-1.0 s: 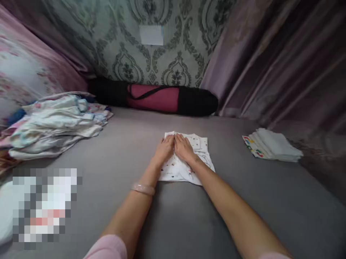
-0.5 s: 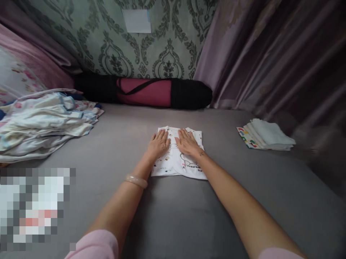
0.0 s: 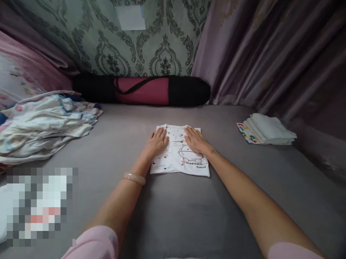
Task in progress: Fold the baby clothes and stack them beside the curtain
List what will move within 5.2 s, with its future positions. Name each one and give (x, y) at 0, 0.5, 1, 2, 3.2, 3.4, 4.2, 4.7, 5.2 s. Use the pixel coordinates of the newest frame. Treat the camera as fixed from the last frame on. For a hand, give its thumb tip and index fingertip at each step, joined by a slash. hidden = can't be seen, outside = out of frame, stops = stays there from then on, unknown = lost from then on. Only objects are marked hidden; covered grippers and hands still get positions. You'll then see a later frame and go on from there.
white baby shirt with small dark prints: (180, 151) (180, 151) (180, 150) (180, 152) (182, 146) (181, 140) (181, 132) (180, 134) (180, 134)
left hand: (168, 138)/(166, 130) (178, 150)/(177, 138) (173, 169)/(175, 154) (147, 175)/(155, 171) (157, 157)/(158, 154) (157, 148)/(159, 146) (161, 126)/(162, 125) (160, 123)/(160, 125) (160, 124)/(159, 127)
right hand: (186, 137)/(186, 129) (184, 151)/(180, 139) (183, 171)/(177, 158) (220, 176)/(204, 171) (211, 158)/(203, 154) (209, 148)/(204, 146) (201, 127)/(198, 126) (198, 127)/(199, 126) (199, 127)/(199, 129)

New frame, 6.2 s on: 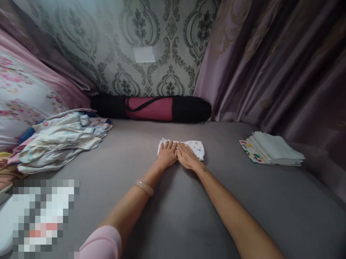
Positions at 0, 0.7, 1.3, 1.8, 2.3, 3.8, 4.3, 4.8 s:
left hand: (177, 151)/(177, 144) (175, 148)/(170, 142) (167, 147)/(165, 141) (164, 148)/(164, 142) (163, 148)/(164, 143) (158, 146)/(162, 141) (153, 142)/(156, 138) (156, 142)/(158, 140)
right hand: (178, 151)/(178, 144) (191, 149)/(193, 142) (192, 149)/(194, 143) (194, 150)/(194, 143) (189, 150)/(192, 143) (165, 148)/(167, 141) (156, 148)/(159, 141) (169, 145)/(169, 138)

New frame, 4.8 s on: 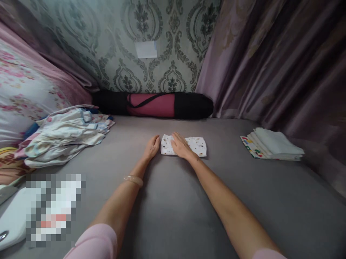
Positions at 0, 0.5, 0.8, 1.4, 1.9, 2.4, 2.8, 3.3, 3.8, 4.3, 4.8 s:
white baby shirt with small dark prints: (185, 146) (184, 146) (183, 146) (183, 147) (182, 146) (184, 148) (185, 167) (188, 176) (192, 169) (192, 168) (181, 170)
left hand: (158, 138)/(160, 136) (183, 143)/(183, 136) (181, 144)/(179, 139) (166, 140)/(162, 138) (165, 142)/(162, 144) (164, 140)/(162, 140) (160, 156)/(159, 156) (171, 168)/(173, 164) (186, 170)/(185, 161) (190, 173)/(187, 161) (178, 171)/(179, 161)
right hand: (172, 140)/(172, 134) (188, 144)/(187, 137) (186, 146)/(185, 140) (201, 141)/(200, 139) (198, 145)/(202, 145) unknown

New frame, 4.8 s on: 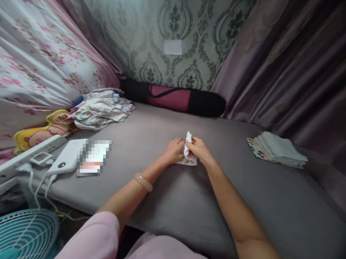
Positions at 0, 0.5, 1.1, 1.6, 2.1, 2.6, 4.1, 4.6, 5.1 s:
white baby shirt with small dark prints: (188, 152) (181, 152) (181, 152) (181, 152) (181, 151) (182, 151) (178, 135) (184, 142) (180, 141)
left hand: (185, 153)/(187, 145) (171, 144)/(172, 149) (173, 149)/(172, 149) (172, 149)/(174, 145) (164, 146)/(168, 142) (164, 144)/(166, 144) (184, 136)/(182, 132) (186, 136)/(189, 137) (193, 147)/(194, 141)
right hand: (186, 144)/(184, 142) (175, 147)/(174, 148) (182, 147)/(180, 140) (179, 149)/(180, 140) (170, 149)/(173, 139) (168, 150)/(169, 141) (209, 139)/(205, 139) stops

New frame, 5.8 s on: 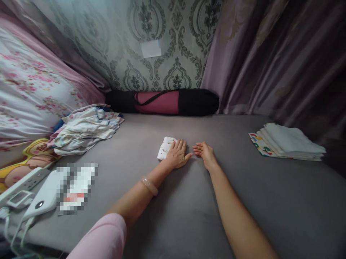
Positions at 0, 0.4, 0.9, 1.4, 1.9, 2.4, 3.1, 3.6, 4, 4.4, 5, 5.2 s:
white baby shirt with small dark prints: (169, 149) (174, 151) (172, 151) (175, 152) (191, 149) (189, 152) (254, 139) (318, 131) (300, 132) (299, 133) (298, 136) (296, 135)
left hand: (192, 154)/(186, 143) (171, 144)/(168, 136) (166, 140)/(160, 138) (176, 147)/(172, 146) (187, 143)/(186, 135) (185, 148)/(183, 141) (185, 148)/(184, 146) (186, 150)/(185, 149) (190, 151)/(186, 150) stops
right hand: (203, 143)/(197, 144) (202, 143)/(196, 145) (201, 143)/(196, 145) (201, 144)/(196, 146) (204, 139)/(191, 142) (194, 146)/(192, 146) (257, 135)/(257, 133) (330, 125)/(333, 125) (307, 128)/(307, 128) (307, 131)/(312, 129) (283, 124)/(285, 125) (282, 125)/(284, 126)

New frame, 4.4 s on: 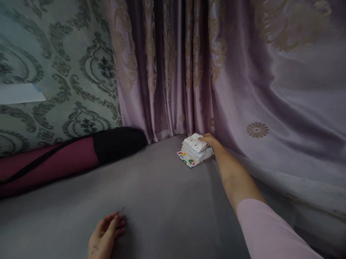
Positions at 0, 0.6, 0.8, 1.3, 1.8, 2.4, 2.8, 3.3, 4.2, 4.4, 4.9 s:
left hand: (123, 214)/(118, 213) (124, 214)/(118, 214) (123, 215)/(117, 214) (122, 215)/(119, 213) (121, 215)/(119, 213) (85, 231)/(83, 232) outside unknown
right hand: (199, 139)/(200, 138) (188, 139)/(190, 138) (188, 140)/(190, 139) (187, 138)/(191, 138) (147, 183)/(146, 179) (116, 225)/(115, 211) (118, 221)/(119, 205) (117, 221)/(119, 204) (115, 222)/(117, 206) (113, 223)/(116, 207) (71, 228)/(73, 220)

